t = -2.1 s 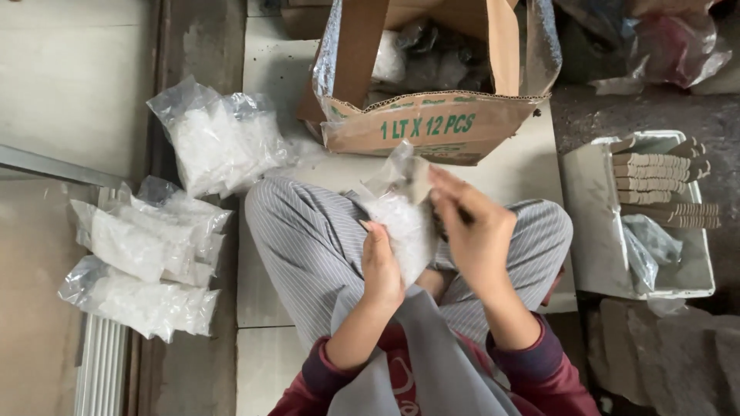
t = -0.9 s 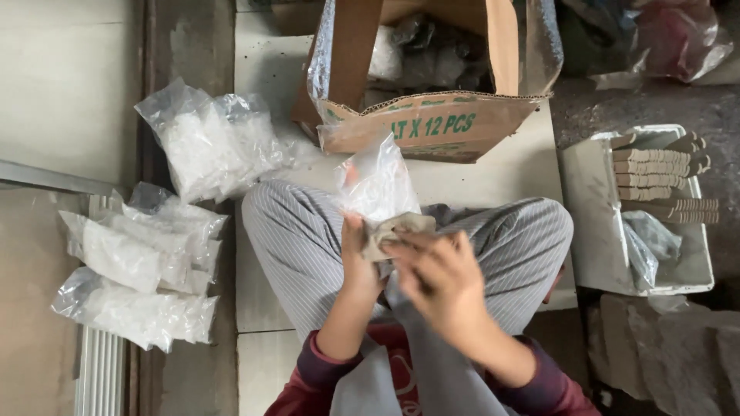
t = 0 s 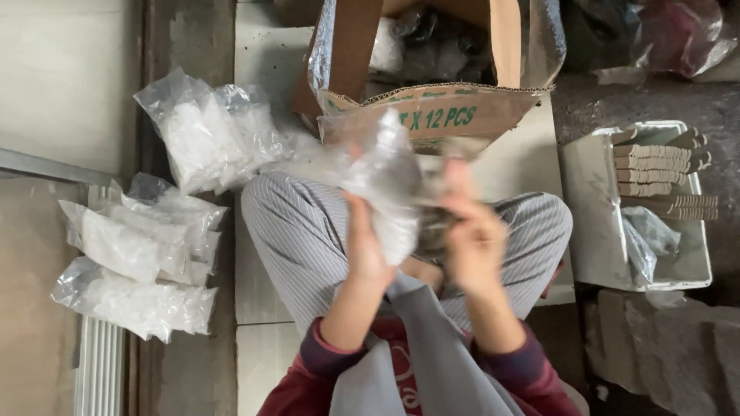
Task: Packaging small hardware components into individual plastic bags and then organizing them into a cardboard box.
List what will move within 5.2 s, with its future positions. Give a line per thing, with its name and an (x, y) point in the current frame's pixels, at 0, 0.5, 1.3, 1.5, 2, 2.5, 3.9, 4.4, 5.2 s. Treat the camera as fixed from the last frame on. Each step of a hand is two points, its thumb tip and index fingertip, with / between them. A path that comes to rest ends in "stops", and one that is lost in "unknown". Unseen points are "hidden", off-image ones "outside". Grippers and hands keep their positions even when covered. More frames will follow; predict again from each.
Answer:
clear plastic bag of white pieces: (382, 191) (427, 183) (386, 208) (391, 206) (371, 172) (368, 191) hidden hidden (402, 230)
grey-beige wiping cloth: (437, 214) (462, 193) (440, 224) (452, 203) (405, 188) (398, 194) (401, 178) (408, 176) (471, 174)
left hand: (348, 186)/(372, 159) (340, 203)/(341, 155) (348, 176)/(387, 141) (343, 173)/(388, 142) (346, 199)/(388, 169) (344, 213)/(344, 158) (391, 223)/(412, 227) (357, 200)/(406, 185) (370, 209)/(404, 186)
right hand: (443, 215)/(441, 195) (452, 195)/(447, 174) (401, 217)/(417, 196) (460, 185)/(458, 181) (374, 248)/(355, 207) (410, 216)/(406, 163) (414, 218)/(394, 169) (419, 203)/(414, 157) (435, 161)/(432, 120)

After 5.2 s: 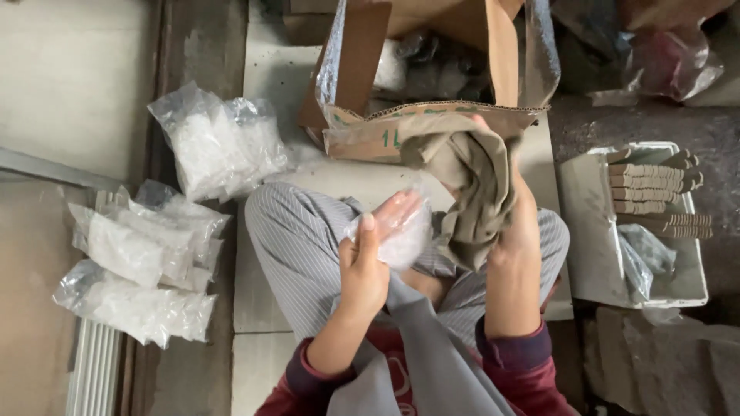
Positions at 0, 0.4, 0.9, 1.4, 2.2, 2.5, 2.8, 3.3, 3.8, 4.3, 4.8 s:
clear plastic bag of white pieces: (401, 237) (406, 211) (411, 217) (432, 212) (422, 230) (420, 229) (432, 222) (430, 235) (425, 241) (421, 233) (416, 254)
grey-beige wiping cloth: (468, 185) (409, 238) (415, 243) (454, 226) (490, 228) (479, 237) (483, 219) (485, 210) (492, 212) (529, 208) (435, 211)
left hand: (371, 215)/(404, 195) (380, 214)/(408, 198) (391, 197)/(425, 181) (442, 235)/(416, 167) (409, 239)/(408, 214) (414, 247)/(407, 221) (383, 208)/(394, 215) (446, 267)/(415, 239) (421, 223)/(420, 221) (422, 226)/(402, 229) (418, 218)/(422, 217)
right hand: (434, 171)/(432, 133) (394, 233)/(422, 227) (407, 246)/(414, 217) (477, 181)/(460, 201) (455, 198)/(464, 187) (458, 189)/(457, 199) (455, 194)/(444, 214) (438, 226)/(441, 234) (447, 227)/(458, 245) (588, 224)/(570, 191) (436, 251)/(427, 238)

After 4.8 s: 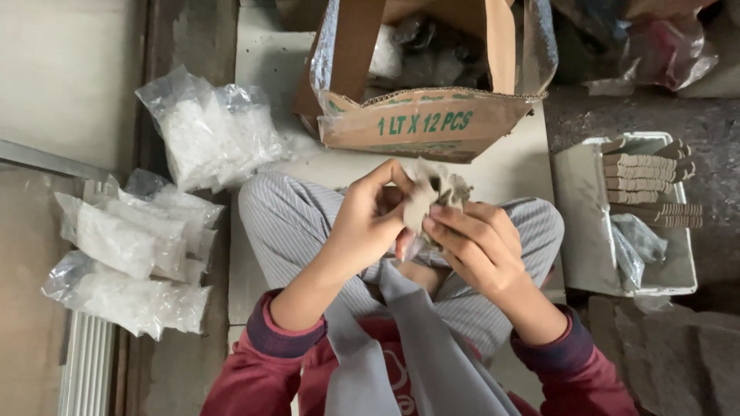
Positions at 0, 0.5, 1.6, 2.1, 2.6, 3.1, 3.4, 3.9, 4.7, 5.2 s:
clear plastic bag of white pieces: (414, 243) (411, 267) (406, 251) (388, 252) (391, 262) (394, 253) (398, 252) (409, 255) (399, 260) (407, 261)
grey-beige wiping cloth: (434, 199) (449, 246) (446, 222) (435, 243) (430, 240) (432, 238) (435, 236) (449, 248) (441, 255) (439, 247)
left hand: (416, 206)/(420, 204) (413, 221)/(419, 220) (422, 228)/(406, 225) (410, 230)/(395, 221) (418, 228)/(407, 228) (416, 219)/(392, 215) (418, 214)/(394, 218) (424, 213)/(400, 228) (417, 215)/(415, 216) (431, 226)/(423, 213)
right hand: (434, 239)/(425, 227) (445, 253)/(438, 244) (457, 241)/(434, 183) (439, 255)/(426, 188) (414, 254)/(421, 199) (421, 240)/(425, 184) (424, 237)/(429, 182) (431, 256)/(430, 187) (427, 283)/(421, 195) (436, 246)/(431, 181)

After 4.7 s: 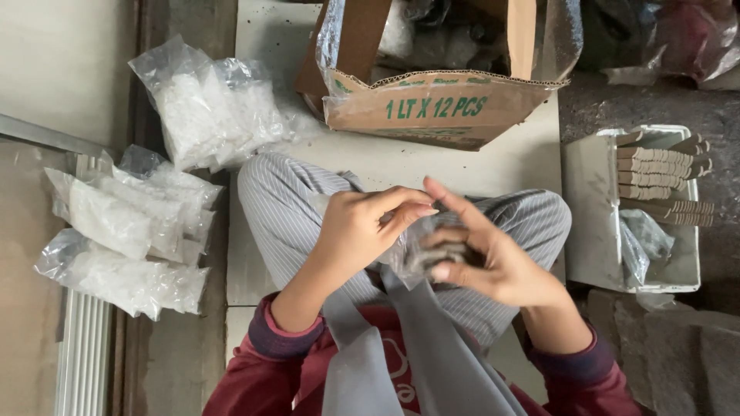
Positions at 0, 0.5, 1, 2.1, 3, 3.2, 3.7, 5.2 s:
clear plastic bag of white pieces: (405, 254) (412, 254) (421, 246) (356, 222) (395, 214) (418, 219) (419, 222) hidden
grey-beige wiping cloth: (449, 250) (447, 241) (457, 244) (444, 211) (475, 166) (437, 186) (462, 178) (414, 208)
left hand: (425, 207)/(424, 207) (439, 218)/(431, 203) (440, 213)/(438, 203) (266, 149)/(263, 104) (312, 154)/(423, 127) (431, 253)/(431, 226) (428, 238)/(441, 190) (433, 236)/(430, 202)
right hand: (433, 278)/(430, 184) (443, 239)/(441, 170) (444, 242)/(428, 176) (451, 239)/(445, 230) (476, 192)/(473, 201) (436, 212)/(456, 201) (476, 235)/(462, 206) (423, 251)/(403, 239)

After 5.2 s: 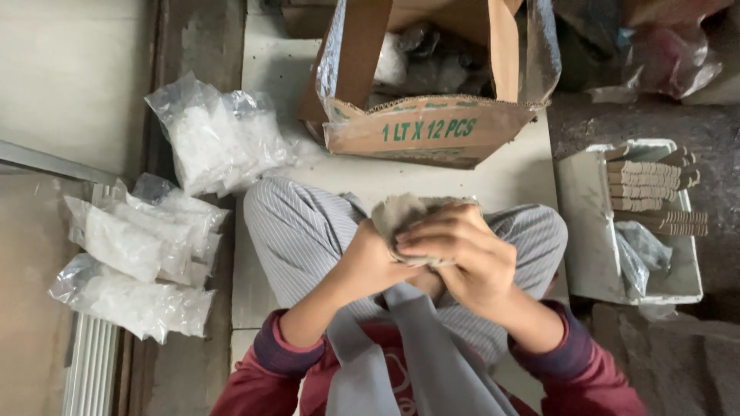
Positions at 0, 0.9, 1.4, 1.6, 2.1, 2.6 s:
clear plastic bag of white pieces: hidden (415, 241) (376, 189) (367, 192) (409, 190) (400, 225)
grey-beige wiping cloth: (407, 220) (495, 228) (427, 222) (435, 260) (412, 220) (445, 257)
left hand: (430, 249)/(426, 216) (428, 261)/(434, 228) (340, 193)/(357, 178) (341, 189)/(351, 170) (351, 198)/(393, 171) (420, 227)/(422, 183)
right hand: (417, 258)/(399, 248) (539, 188)/(532, 191) (389, 274)/(385, 247) (454, 248)/(452, 245) (386, 226)/(445, 170) (453, 201)/(463, 215)

